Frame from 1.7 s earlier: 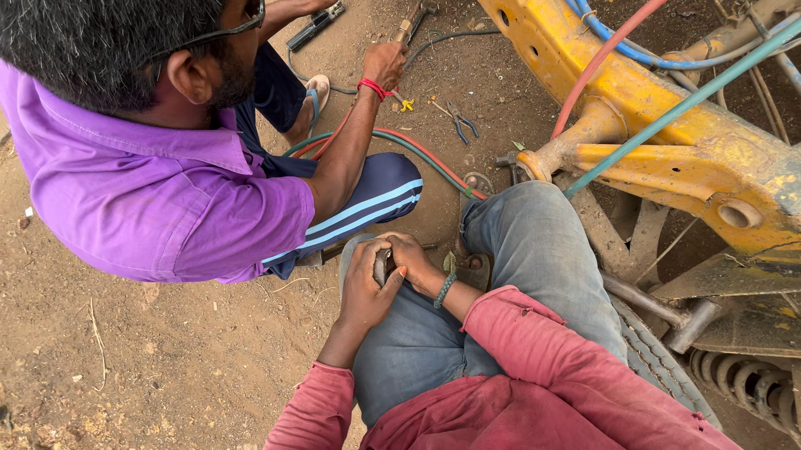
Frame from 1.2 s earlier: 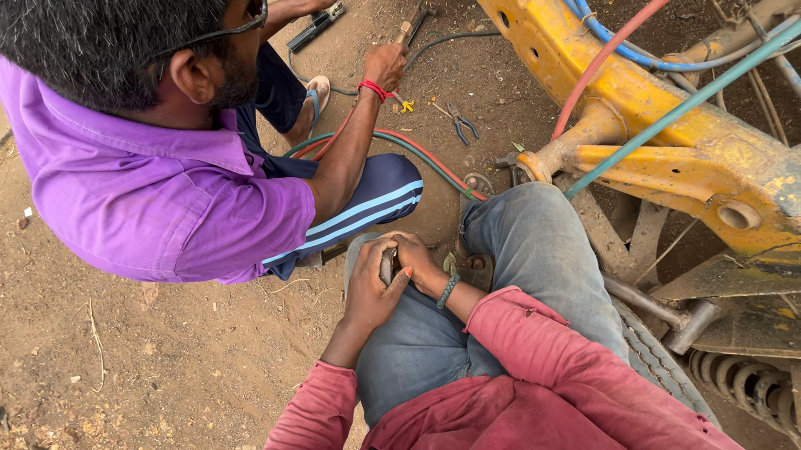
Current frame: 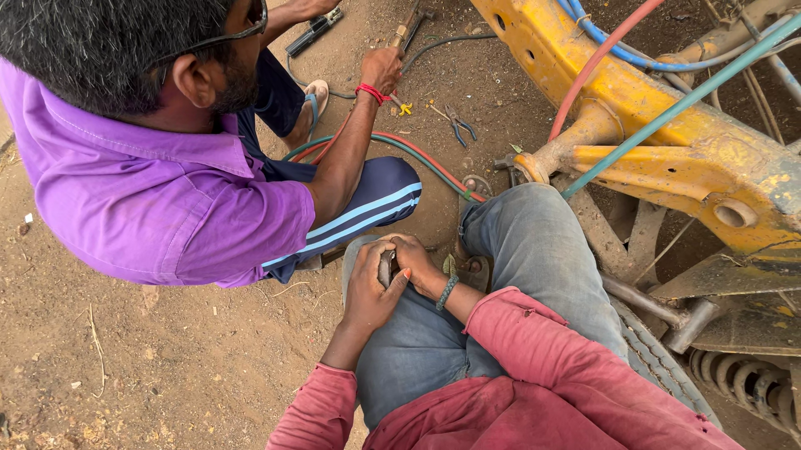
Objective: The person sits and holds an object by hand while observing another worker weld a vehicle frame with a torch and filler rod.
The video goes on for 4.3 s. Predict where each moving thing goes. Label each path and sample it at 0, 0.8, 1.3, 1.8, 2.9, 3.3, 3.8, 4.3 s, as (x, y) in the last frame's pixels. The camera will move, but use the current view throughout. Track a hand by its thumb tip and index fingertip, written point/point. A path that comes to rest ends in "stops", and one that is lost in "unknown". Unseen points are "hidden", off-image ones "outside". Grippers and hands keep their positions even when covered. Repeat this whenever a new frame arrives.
small dark metal tool: (387, 267) (387, 267) (385, 266) (388, 265) (386, 265) (384, 265) (394, 261) (402, 255)
right hand: (392, 240)/(375, 246) (394, 240)/(378, 246) (393, 239)/(375, 247) (393, 238)/(375, 245) (393, 236)/(377, 244) (393, 237)/(377, 243) (399, 233)/(386, 241) (406, 229)/(398, 231)

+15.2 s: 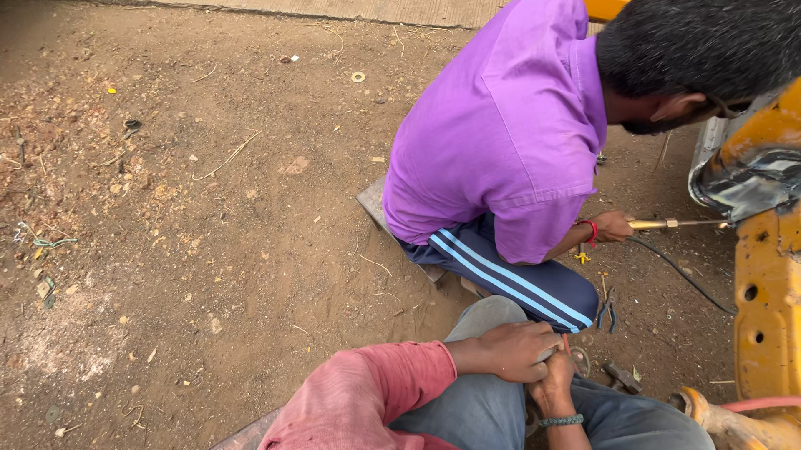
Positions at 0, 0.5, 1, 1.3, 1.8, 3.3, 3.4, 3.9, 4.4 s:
small dark metal tool: (544, 354) (543, 358) (542, 360) (542, 360) (535, 354) (518, 362) (517, 360) (516, 362) (526, 365)
left hand: (542, 372)/(554, 351) (540, 372)/(557, 352) (538, 373)/(556, 352) (539, 372)/(557, 352) (540, 364)/(560, 343) (542, 369)/(569, 350) (542, 370)/(570, 351) (543, 371)/(572, 352) (537, 370)/(560, 352)
right hand: (553, 336)/(547, 332) (552, 339)/(545, 335) (547, 345)/(539, 339) (547, 345)/(536, 336) (545, 339)/(534, 334) (520, 338)/(514, 340) (518, 339)/(514, 340) (523, 341)/(525, 345) (529, 340)/(520, 333)

